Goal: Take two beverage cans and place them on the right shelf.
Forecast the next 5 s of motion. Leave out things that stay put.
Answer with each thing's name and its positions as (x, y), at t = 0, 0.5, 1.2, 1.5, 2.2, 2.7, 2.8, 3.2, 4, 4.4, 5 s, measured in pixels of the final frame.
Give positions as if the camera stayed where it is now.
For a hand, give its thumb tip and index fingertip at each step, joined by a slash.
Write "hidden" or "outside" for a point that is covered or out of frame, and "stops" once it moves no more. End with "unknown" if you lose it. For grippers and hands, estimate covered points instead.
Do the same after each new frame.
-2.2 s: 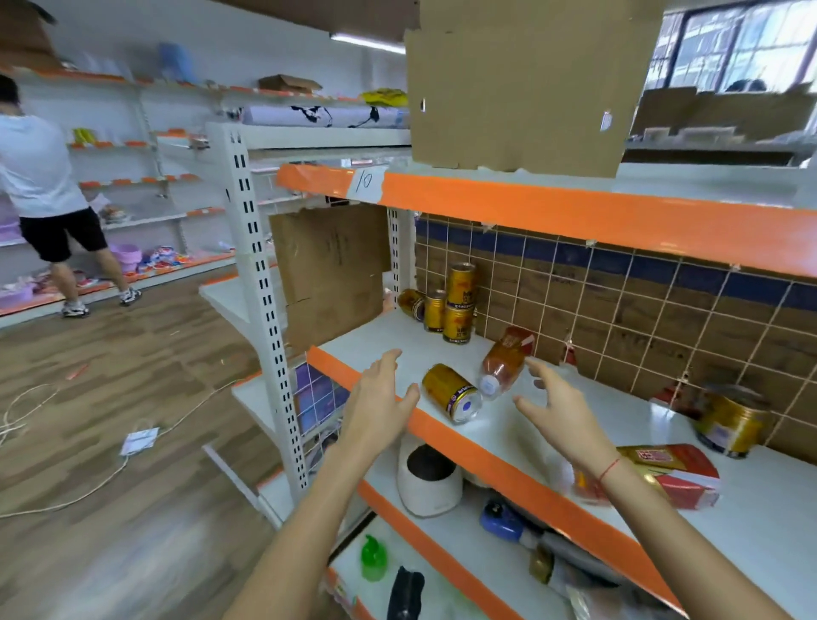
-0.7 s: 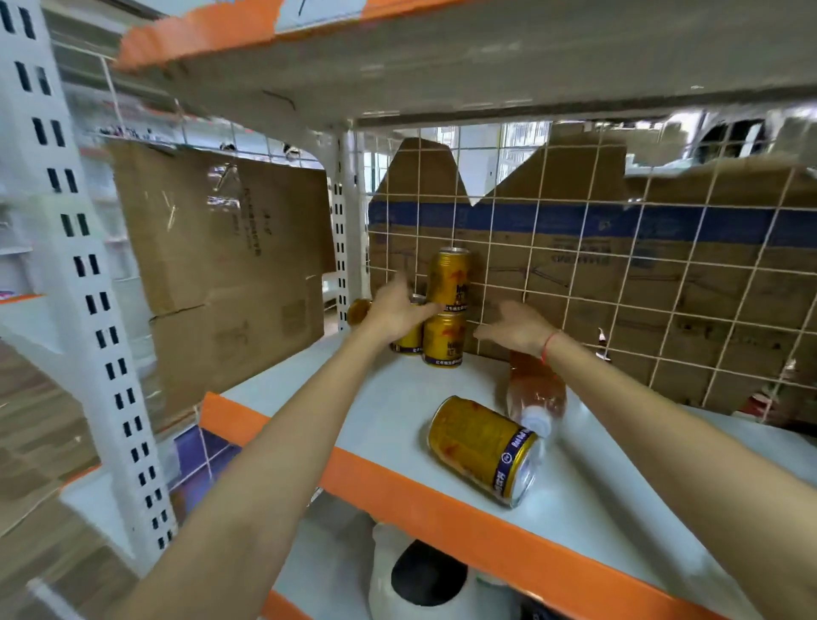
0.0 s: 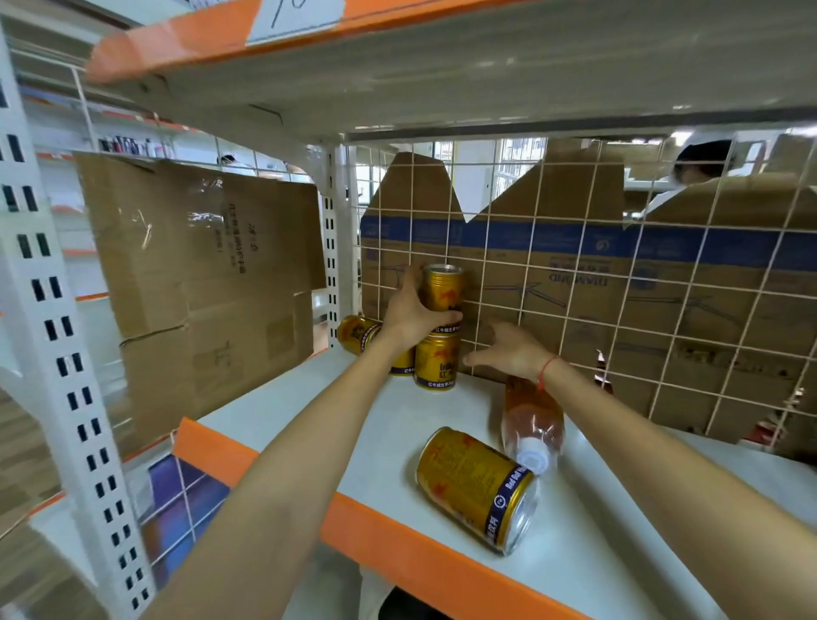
gold Red Bull can: (442, 298) (408, 312) (382, 371) (381, 370) (381, 369) (381, 369) (382, 366) (390, 347) (468, 385) (604, 544) hidden
gold Red Bull can: (437, 362) (437, 362) (437, 356) (438, 357) (452, 370) (451, 371) (455, 367) (480, 349) (635, 425) outside hidden
left hand: (462, 314)/(422, 262) (419, 330)/(389, 268) (386, 392)/(381, 337) (396, 371)/(380, 332) (401, 389)/(379, 328) (402, 386)/(377, 329) (400, 383)/(377, 324) (413, 372)/(381, 301) (512, 433)/(468, 308) outside/(607, 427) unknown
right hand: (463, 358)/(477, 328) (455, 369)/(457, 323) (431, 337)/(440, 333) (428, 342)/(448, 328) (433, 383)/(450, 329) (433, 379)/(461, 332) (435, 377)/(461, 329) (462, 358)/(480, 329) (610, 437)/(650, 346) outside unknown

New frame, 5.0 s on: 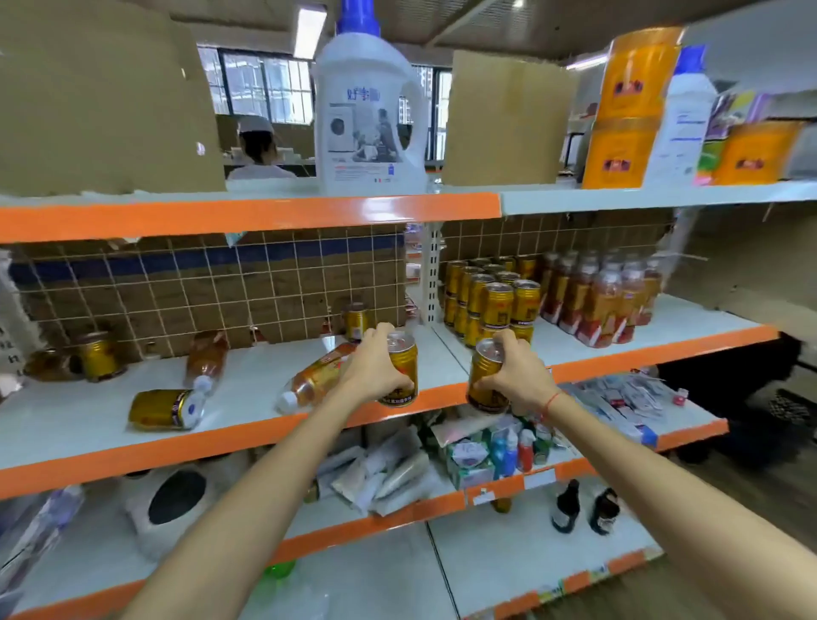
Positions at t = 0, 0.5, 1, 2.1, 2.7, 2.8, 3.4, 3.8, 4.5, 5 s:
gold Red Bull can: (398, 368) (539, 369) (565, 340) (562, 336) (556, 339) (556, 339) (560, 335) (560, 335) (535, 321) (520, 313)
gold Red Bull can: (489, 376) (634, 390) (644, 359) (594, 331) (584, 338) stops
left hand: (416, 385)/(395, 333) (560, 389)/(535, 335) (583, 356)/(561, 309) (574, 345)/(552, 311) (568, 349)/(546, 316) (568, 345)/(547, 314) (566, 325)/(558, 311) (557, 285)/(551, 268) (543, 291)/(531, 274) (544, 291)/(531, 273)
right hand: (471, 383)/(491, 341) (614, 393)/(640, 352) (624, 361)/(652, 328) (589, 337)/(592, 308) (579, 345)/(579, 315) (579, 344)/(578, 313) (594, 329)/(568, 309) (573, 336)/(548, 311) (535, 320)/(521, 309) (520, 313)/(511, 299)

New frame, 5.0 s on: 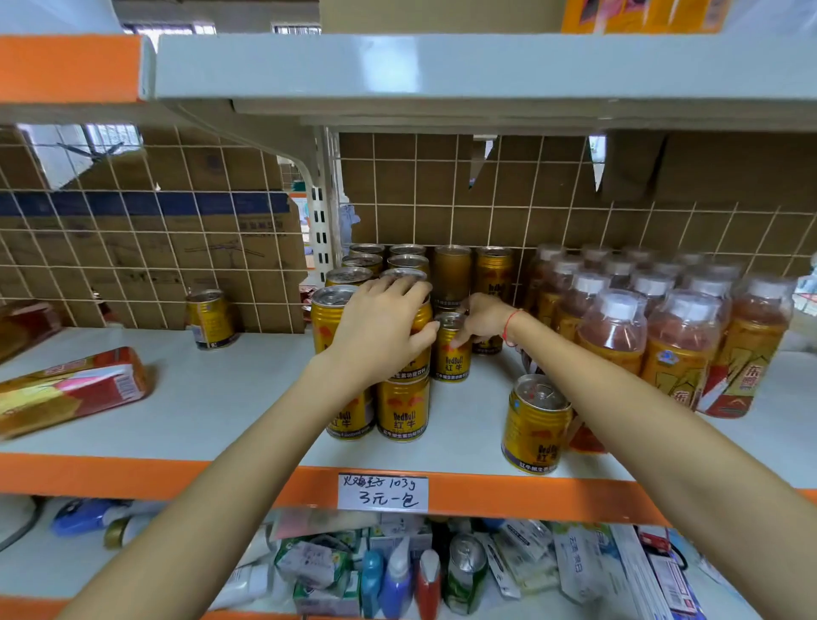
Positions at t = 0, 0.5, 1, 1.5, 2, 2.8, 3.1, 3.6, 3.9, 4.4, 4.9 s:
gold Red Bull can: (536, 424) (536, 424) (536, 424) (528, 416) (499, 352) (491, 343) stops
left hand: (439, 315)/(431, 274) (438, 313)/(431, 272) (436, 316)/(426, 281) (436, 316)/(425, 281) (432, 322)/(423, 289) (434, 319)/(424, 286) (433, 322)/(422, 289) (435, 317)/(425, 284) stops
right hand: (449, 346)/(453, 318) (445, 340)/(455, 325) (487, 371)/(474, 347) (528, 416)/(501, 386) (499, 355)/(490, 316) (483, 341)/(490, 315) (489, 337)/(493, 317) (490, 339)/(491, 315) (490, 341)/(491, 314) (488, 340)/(491, 314) (482, 316)/(479, 289)

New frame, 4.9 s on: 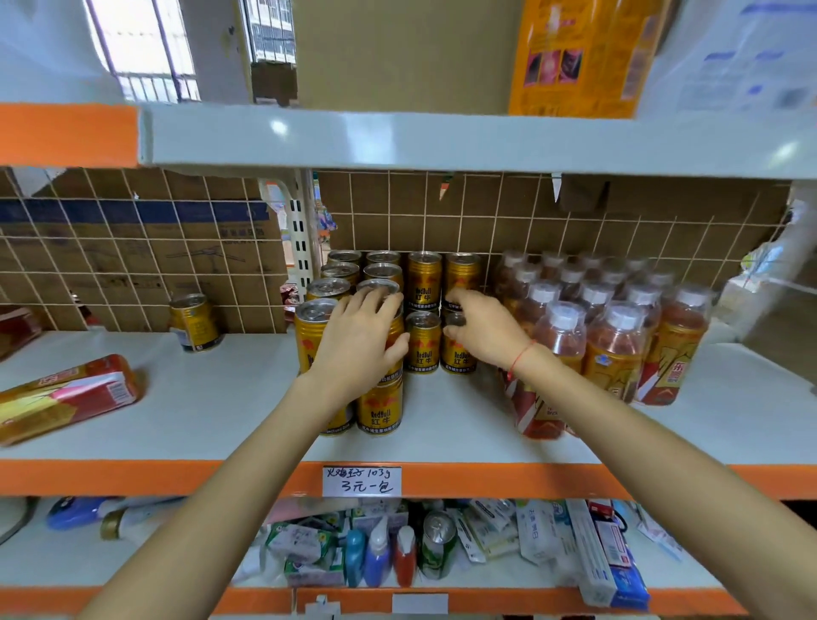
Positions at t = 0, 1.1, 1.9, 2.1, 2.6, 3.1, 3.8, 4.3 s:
left hand: (406, 332)/(397, 293) outside outside outside outside outside outside outside
right hand: (448, 326)/(446, 300) (137, 457)/(150, 385) outside outside outside outside (141, 319)/(194, 290) (149, 318)/(172, 305)

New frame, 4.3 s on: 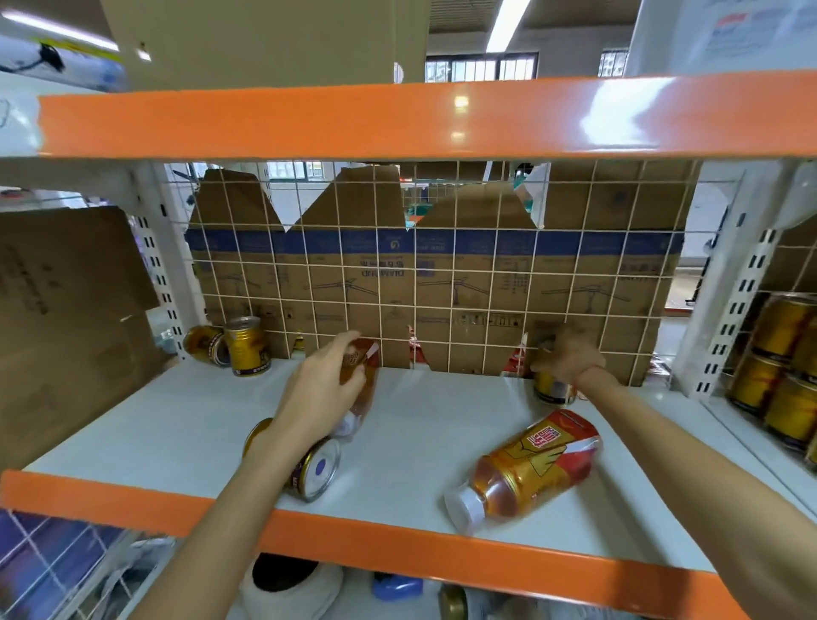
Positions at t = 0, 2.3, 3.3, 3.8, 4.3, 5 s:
gold Red Bull can: (246, 346) (301, 369) (352, 380) (424, 462) outside outside
gold Red Bull can: (553, 372) (435, 379) (448, 390) (562, 464) outside hidden
left hand: (360, 364)/(358, 327) (311, 372)/(311, 333) (362, 385)/(379, 329) (439, 478)/(469, 397) outside unknown
right hand: (535, 362)/(549, 348) (424, 380)/(435, 371) (436, 402)/(431, 335) (557, 482)/(543, 391) outside unknown

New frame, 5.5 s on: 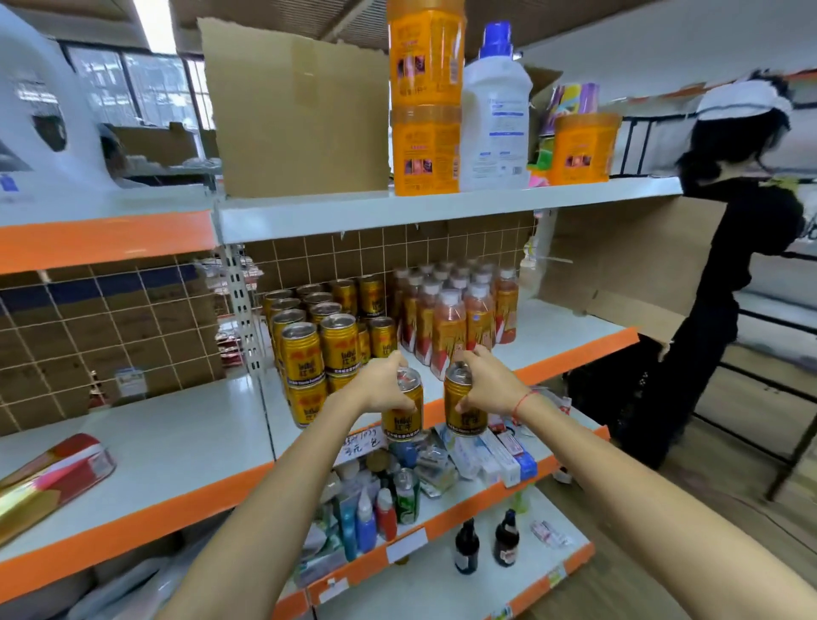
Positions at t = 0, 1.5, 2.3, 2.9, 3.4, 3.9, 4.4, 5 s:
gold Red Bull can: (402, 404) (375, 318) (361, 311) stops
gold Red Bull can: (465, 399) (411, 313) (391, 304) (387, 305) (386, 305) (386, 304) (388, 305) (390, 300)
left hand: (419, 406)/(406, 362) (377, 317)/(366, 289) (365, 308)/(351, 283) (367, 298)/(351, 286) (365, 296)/(349, 284) (366, 295)/(351, 289) (364, 297)/(351, 292) (366, 290)/(350, 276)
right hand: (450, 411)/(454, 356) (399, 317)/(389, 291) (382, 306)/(372, 276) (375, 309)/(365, 284) (374, 307)/(366, 281) (374, 303)/(366, 279) (373, 304)/(368, 284) (375, 297)/(371, 290)

